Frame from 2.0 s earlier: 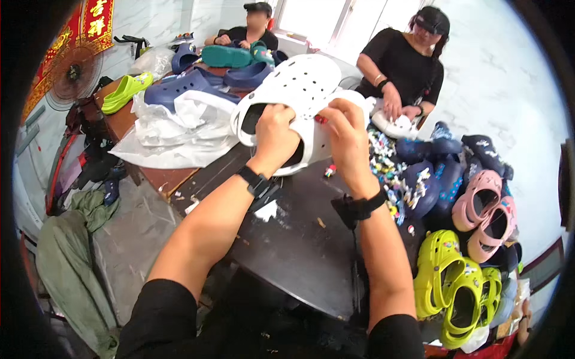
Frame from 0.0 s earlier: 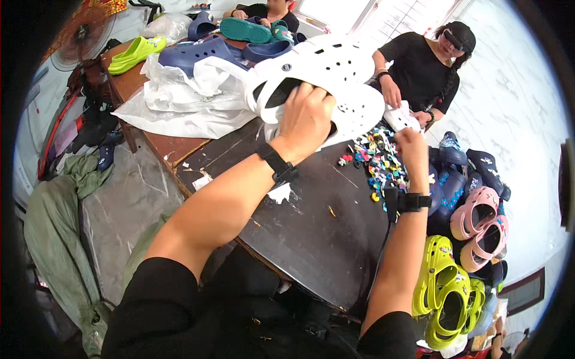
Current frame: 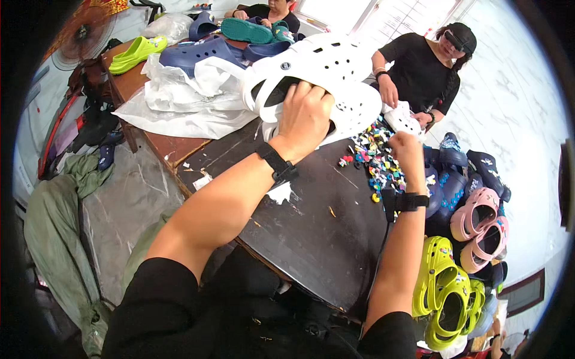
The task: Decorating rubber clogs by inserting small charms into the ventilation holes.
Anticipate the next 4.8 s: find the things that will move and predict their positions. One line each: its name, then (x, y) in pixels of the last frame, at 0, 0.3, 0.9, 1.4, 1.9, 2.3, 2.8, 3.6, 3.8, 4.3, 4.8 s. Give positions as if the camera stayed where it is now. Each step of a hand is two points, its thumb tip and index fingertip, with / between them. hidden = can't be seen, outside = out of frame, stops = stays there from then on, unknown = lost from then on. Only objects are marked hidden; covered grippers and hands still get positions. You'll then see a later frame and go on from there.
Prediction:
pair of white clogs: (314, 86) (304, 88) (320, 100) (296, 85) stops
left hand: (327, 107)/(329, 104) (316, 106)/(320, 100) (316, 109)/(326, 103) (292, 82)/(289, 84) (290, 77)/(283, 77) (288, 78)/(286, 74) (284, 80)/(278, 80) (281, 79)/(274, 79) (283, 79)/(276, 78) (283, 81)/(282, 75) (284, 82)/(284, 76)
right hand: (393, 138)/(392, 139) (371, 124)/(377, 115) (336, 118)/(338, 111) (329, 118)/(333, 114) (376, 150)/(374, 148) (348, 157)/(348, 148) (338, 166)/(339, 158) (338, 162)/(334, 160) (334, 165)/(332, 161) (335, 170)/(335, 164) (334, 171)/(335, 164)

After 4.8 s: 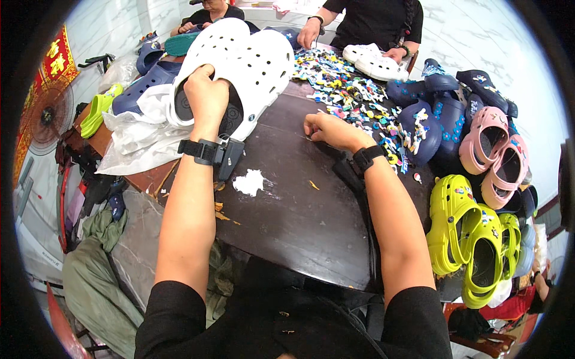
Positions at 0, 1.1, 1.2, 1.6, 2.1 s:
right hand: (313, 140)/(311, 133) (355, 108)/(354, 101) (366, 108)/(365, 103) (363, 125)/(367, 122) (363, 112)/(365, 113)

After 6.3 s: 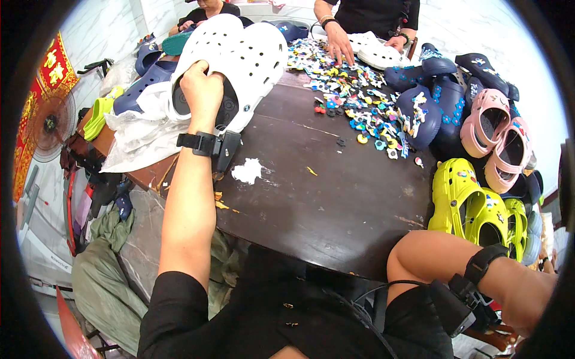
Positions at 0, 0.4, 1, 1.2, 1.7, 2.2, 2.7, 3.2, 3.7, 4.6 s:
small yellow charm: hidden hidden hidden hidden hidden hidden (393, 115) (409, 149) (468, 199) (498, 302)
left hand: (217, 68)/(213, 70) (219, 71)/(216, 68) (224, 72)/(222, 67) (227, 71)/(226, 66) (229, 73)/(228, 67) (226, 73)/(224, 66) (225, 71)/(224, 67) (225, 66)/(224, 60) (226, 64)/(224, 60) (217, 61)/(212, 59)

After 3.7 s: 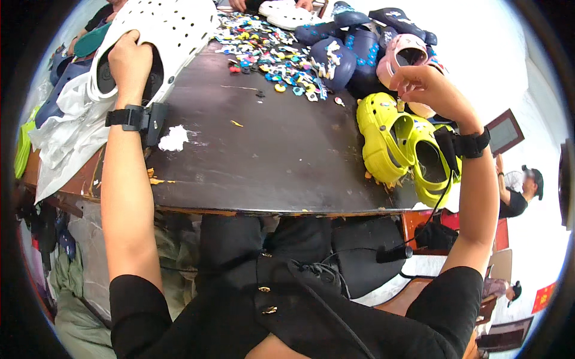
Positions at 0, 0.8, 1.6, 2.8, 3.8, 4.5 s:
pair of white clogs: (155, 45) (147, 43) (135, 44) (136, 51) (143, 45) (147, 45)
small yellow charm: (401, 105) (458, 210) (372, 259) (362, 269) hidden hidden
left hand: (143, 39)/(140, 37) (132, 42)/(126, 42) (121, 40)/(114, 42) (124, 48)/(117, 52) (140, 45)/(134, 46) (135, 51)/(129, 52)
right hand: (407, 97)/(397, 90) (455, 205)/(457, 201) (372, 259)/(371, 257) (441, 244)/(445, 243) (283, 39)/(274, 33) (275, 48)/(273, 49)

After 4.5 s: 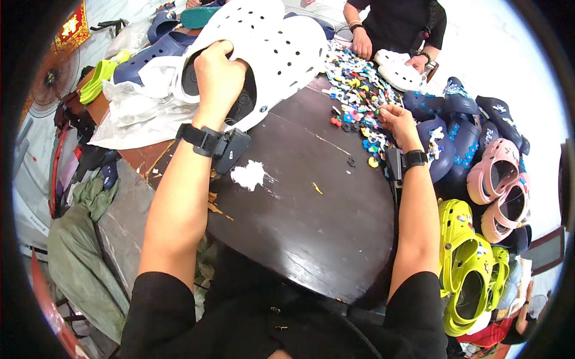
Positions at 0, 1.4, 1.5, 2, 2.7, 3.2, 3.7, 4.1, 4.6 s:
right hand: (382, 110)/(379, 110) (399, 111)/(400, 103) (399, 111)/(401, 104) (391, 109)/(393, 110) (366, 113)/(363, 106) (363, 120)/(363, 112) (366, 112)/(362, 99) (367, 115)/(363, 103) (363, 120)/(358, 106)

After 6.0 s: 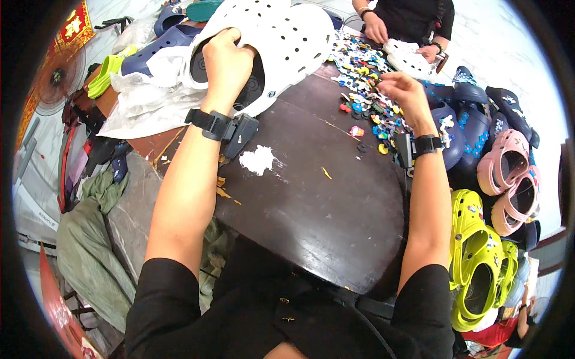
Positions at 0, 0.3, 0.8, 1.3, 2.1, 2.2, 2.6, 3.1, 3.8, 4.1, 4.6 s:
right hand: (385, 89)/(382, 79) (391, 96)/(389, 84) (390, 97)/(385, 77) (384, 108)/(379, 93) (384, 101)/(383, 95) (384, 100)/(382, 95) (384, 98)/(382, 95) (388, 101)/(388, 100) (398, 98)/(397, 94) stops

